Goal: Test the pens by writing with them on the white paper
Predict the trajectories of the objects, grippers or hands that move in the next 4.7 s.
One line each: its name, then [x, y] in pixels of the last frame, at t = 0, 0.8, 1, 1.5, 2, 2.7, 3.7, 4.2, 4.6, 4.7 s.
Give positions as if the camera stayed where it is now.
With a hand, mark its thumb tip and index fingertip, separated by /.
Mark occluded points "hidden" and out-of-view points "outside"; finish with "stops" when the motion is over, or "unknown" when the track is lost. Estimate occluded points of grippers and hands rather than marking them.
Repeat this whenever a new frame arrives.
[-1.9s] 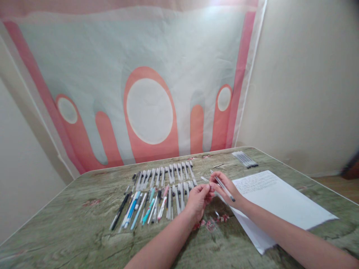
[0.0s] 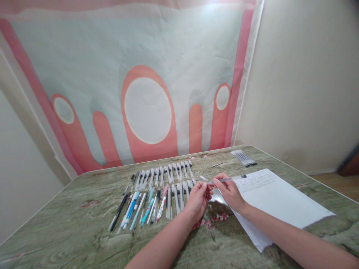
translucent white gel pen: [228, 179] [228, 181] [227, 180] [210, 179] [212, 186] [218, 194] [207, 190] [202, 187] [195, 180] [194, 179]
clear pen cap: [204, 179] [204, 179] [204, 179] [203, 178] [200, 179] [196, 181] [191, 178] [190, 177] [182, 172] [182, 173]
left hand: [206, 183]/[207, 188] [207, 184]/[207, 188] [207, 184]/[207, 188] [204, 182]/[206, 185] [198, 179]/[198, 178] [193, 177]/[195, 179] [193, 177]/[188, 173] [197, 178]/[189, 172] [191, 175]/[180, 169] [192, 175]/[180, 168]
right hand: [216, 180]/[215, 184] [215, 182]/[215, 185] [214, 182]/[215, 186] [206, 179]/[204, 174] [204, 181]/[202, 177] [207, 188]/[206, 188] [208, 191]/[204, 192] [208, 194]/[204, 195] [203, 188]/[200, 185] [204, 185]/[204, 185]

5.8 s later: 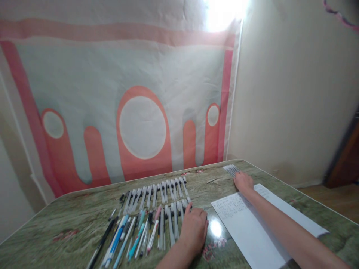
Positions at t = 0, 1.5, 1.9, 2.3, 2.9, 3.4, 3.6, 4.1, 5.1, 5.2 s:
translucent pen barrel: hidden [186, 184] [196, 188] [200, 192] [204, 195] [204, 195] [204, 195] [204, 195] [204, 208] [201, 206]
clear pen cap: hidden hidden hidden hidden [190, 182] [200, 189] stops
left hand: [206, 222]/[210, 221] [208, 226]/[207, 225] [206, 224]/[207, 224] [206, 225]/[207, 225] [206, 225]/[207, 224] [206, 224]/[207, 224] [206, 224]/[207, 224] [209, 219]/[210, 212] [205, 205]/[206, 204] [204, 202]/[204, 202]
right hand: [235, 178]/[237, 178] [188, 184]/[187, 184] [197, 189]/[194, 190] [202, 193]/[199, 194] [192, 182]/[192, 184] [207, 185]/[206, 187] [214, 189]/[211, 189] [214, 189]/[212, 189] [212, 196]/[211, 197] [210, 196]/[209, 197]

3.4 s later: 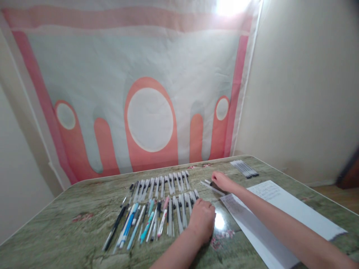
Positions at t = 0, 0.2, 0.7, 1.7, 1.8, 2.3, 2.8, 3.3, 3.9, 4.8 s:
translucent pen barrel: [212, 188] [212, 188] [212, 188] [211, 200] [208, 198] [201, 188] [181, 188] [185, 189] [196, 186] [198, 188]
left hand: [214, 215]/[215, 215] [215, 214]/[215, 215] [217, 210]/[218, 204] [214, 197]/[214, 196] [213, 194]/[212, 194] [196, 184]/[199, 186] [180, 185]/[184, 186] [183, 184]/[187, 186] [192, 185]/[196, 186] [192, 186]/[196, 188]
right hand: [214, 178]/[213, 180] [221, 182]/[219, 183] [222, 182]/[220, 182] [220, 189]/[219, 190] [218, 188]/[217, 189] [219, 190]/[211, 187] [223, 185]/[217, 186] [223, 185]/[217, 186] [216, 178]/[212, 178] [216, 187]/[213, 189]

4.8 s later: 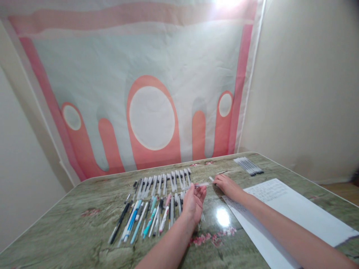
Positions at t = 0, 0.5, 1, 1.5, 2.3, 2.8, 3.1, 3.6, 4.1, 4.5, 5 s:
right hand: [217, 185]/[214, 187] [214, 180]/[210, 177] [212, 185]/[209, 182] [211, 184]/[208, 182] [213, 182]/[214, 193] stops

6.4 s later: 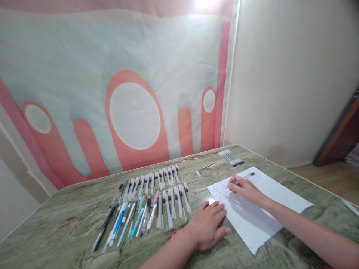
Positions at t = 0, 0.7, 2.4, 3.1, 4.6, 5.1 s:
translucent pen barrel: [242, 180] [243, 187] hidden [214, 186] [218, 196] [221, 195]
black pen end plug: [252, 174] [252, 180] hidden [223, 195] [227, 209] [236, 200]
left hand: [229, 231]/[233, 212] [230, 230]/[233, 212] [230, 232]/[229, 211] [203, 191]/[206, 191] [201, 190]/[204, 195] [195, 186]/[198, 192]
right hand: [229, 185]/[230, 188] [233, 191]/[236, 195] unknown

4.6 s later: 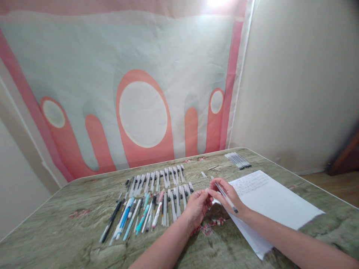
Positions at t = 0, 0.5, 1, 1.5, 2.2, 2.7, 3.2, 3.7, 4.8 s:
translucent pen barrel: [226, 197] [230, 196] [229, 197] [230, 197] [229, 196] [217, 182] [207, 179] [210, 186] [207, 190]
clear pen cap: [204, 174] [204, 174] [204, 174] [204, 174] [204, 174] [204, 174] [202, 173] [198, 181] [189, 180]
black pen end plug: [236, 211] [245, 202] [247, 203] [246, 202] [246, 201] [224, 190] hidden hidden [218, 195]
left hand: [209, 190]/[211, 196] [202, 185]/[205, 192] [203, 186]/[205, 192] [203, 187]/[206, 192] [205, 188]/[205, 193] [198, 185]/[201, 187] [197, 185]/[199, 187] [197, 183]/[196, 182] [194, 182]/[187, 179]
right hand: [211, 192]/[212, 185] [216, 190]/[208, 187] [214, 192]/[213, 193] [213, 192]/[213, 193] [213, 193]/[214, 195] [209, 179]/[204, 176] [204, 178]/[201, 173] [205, 188]/[199, 178] [207, 193]/[202, 189]

